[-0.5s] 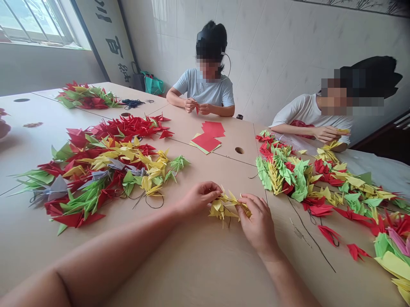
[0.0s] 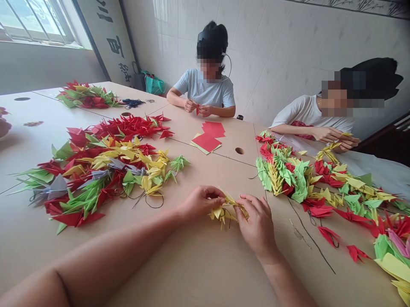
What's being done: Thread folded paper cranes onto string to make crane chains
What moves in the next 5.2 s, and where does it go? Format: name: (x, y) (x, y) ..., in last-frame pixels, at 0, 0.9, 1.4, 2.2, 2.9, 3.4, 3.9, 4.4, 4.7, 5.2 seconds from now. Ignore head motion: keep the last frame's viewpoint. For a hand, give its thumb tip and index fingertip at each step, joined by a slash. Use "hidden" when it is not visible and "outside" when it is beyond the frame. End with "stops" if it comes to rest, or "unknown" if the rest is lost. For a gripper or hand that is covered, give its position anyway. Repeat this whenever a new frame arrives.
left hand: (227, 200)/(225, 202) (230, 206)/(229, 206) (231, 208)/(229, 207) (228, 199)/(225, 196) (227, 199)/(223, 197) (226, 203)/(220, 198) (224, 200)/(219, 197) (223, 201)/(219, 197) (224, 203)/(220, 199) (225, 200)/(222, 200)

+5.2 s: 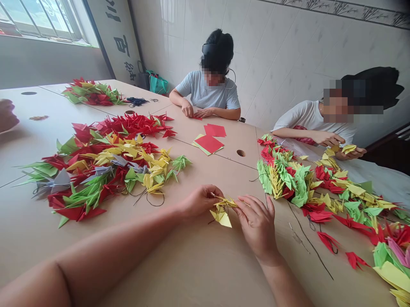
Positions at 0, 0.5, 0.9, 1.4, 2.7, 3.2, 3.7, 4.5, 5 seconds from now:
string of yellow paper cranes: (225, 208) (227, 206) (228, 205) (227, 207) (229, 210) (231, 199) stops
left hand: (226, 200)/(223, 201) (228, 207)/(227, 202) (225, 203)/(226, 204) (224, 208)/(226, 206) (223, 189)/(220, 193) (214, 179)/(212, 176) (224, 210)/(227, 187) (226, 195)/(224, 190) (226, 196)/(226, 190)

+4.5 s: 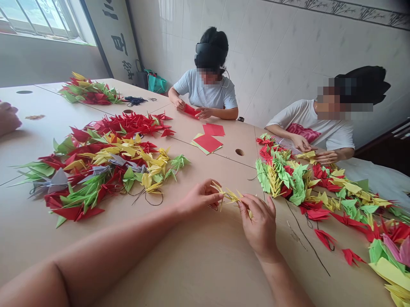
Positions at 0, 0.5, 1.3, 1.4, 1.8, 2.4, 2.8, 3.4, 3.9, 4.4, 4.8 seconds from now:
string of yellow paper cranes: (231, 197) (230, 197) (229, 196) (229, 196) (227, 201) (229, 206) (236, 208) (225, 205) (227, 210) (225, 209) (226, 206)
left hand: (225, 194)/(222, 189) (224, 194)/(224, 189) (222, 194)/(225, 184) (222, 195)/(224, 185) (221, 201)/(223, 202) (219, 204)/(224, 199) (227, 216)/(233, 195) (212, 209)/(225, 203) (213, 211)/(225, 208) (217, 213)/(222, 207) (215, 207)/(221, 203)
right hand: (241, 202)/(238, 202) (241, 202)/(239, 201) (241, 202)/(238, 201) (241, 203)/(238, 202) (236, 205)/(233, 204) (229, 208)/(229, 196) (251, 200)/(249, 191) (236, 208)/(231, 205) (233, 217)/(229, 204) (233, 213)/(229, 213) (236, 212)/(232, 213)

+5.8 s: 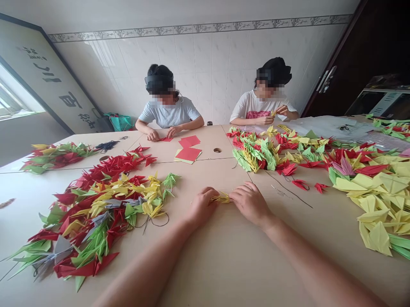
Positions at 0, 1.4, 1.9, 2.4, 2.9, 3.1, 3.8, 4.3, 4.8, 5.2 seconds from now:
string of yellow paper cranes: (223, 198) (223, 199) (229, 196) (228, 197) (235, 206) (236, 209) (236, 210) (236, 212) (235, 212) (232, 214)
left hand: (216, 202)/(220, 197) (216, 203)/(224, 199) (216, 202)/(218, 189) (209, 184)/(211, 183) (217, 205)/(223, 201) (219, 208)/(224, 205) (219, 209)/(225, 204) (218, 209)/(226, 199) (221, 210)/(229, 198) (225, 214)/(228, 192)
right hand: (234, 196)/(231, 202) (233, 198)/(228, 203) (244, 201)/(232, 183) (254, 198)/(245, 192) (252, 206)/(250, 202) (253, 211)/(245, 198) (246, 205)/(242, 204) (238, 206)/(236, 204) (233, 206)/(232, 208) (230, 208)/(233, 210)

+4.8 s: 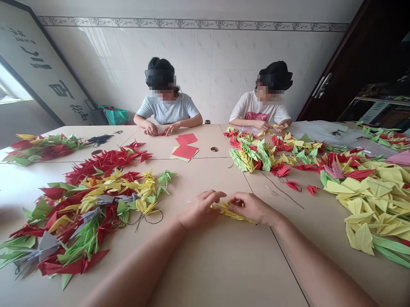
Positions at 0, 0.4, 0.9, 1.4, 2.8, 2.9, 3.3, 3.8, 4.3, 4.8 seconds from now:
string of yellow paper cranes: (229, 211) (226, 213) (221, 212) (219, 213) (230, 198) (231, 196) (234, 194) (235, 196) (235, 196) (231, 188)
left hand: (216, 208)/(225, 197) (220, 213)/(223, 191) (206, 212)/(212, 205) (212, 213)/(213, 207) (201, 185)/(198, 179) (198, 183)/(195, 178) (192, 181)/(191, 177) (194, 193)/(193, 180) (188, 194)/(192, 185) (174, 178)/(174, 172)
right hand: (228, 206)/(227, 207) (225, 207)/(227, 209) (223, 216)/(218, 205) (222, 224)/(213, 208) (252, 195)/(252, 182) (256, 191)/(254, 181) (268, 183)/(263, 179) (270, 185)/(268, 177) (272, 186)/(269, 175) (274, 192)/(271, 178)

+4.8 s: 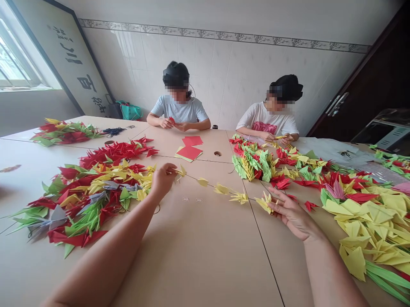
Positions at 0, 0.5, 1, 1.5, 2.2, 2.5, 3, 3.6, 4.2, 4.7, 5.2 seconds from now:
string of yellow paper cranes: (227, 191) (221, 193) (228, 203) (221, 210) (221, 206) (222, 207) (223, 206) (214, 202) (206, 197) (199, 196) (192, 197)
left hand: (176, 174)/(176, 169) (171, 167)/(168, 165) (218, 208)/(221, 199) (222, 220)/(226, 213) (218, 207)/(216, 210) (215, 208)/(220, 205) (214, 206)/(221, 209) (177, 162)/(176, 157) (168, 165)/(168, 163) stops
right hand: (268, 201)/(268, 187) (263, 208)/(258, 193) (237, 210)/(237, 197) (228, 221)/(223, 206) (233, 212)/(229, 201) (232, 213)/(227, 201) (234, 212)/(230, 201) (246, 205)/(244, 198) (241, 206)/(240, 197) (219, 219)/(217, 200) (208, 217)/(210, 201)

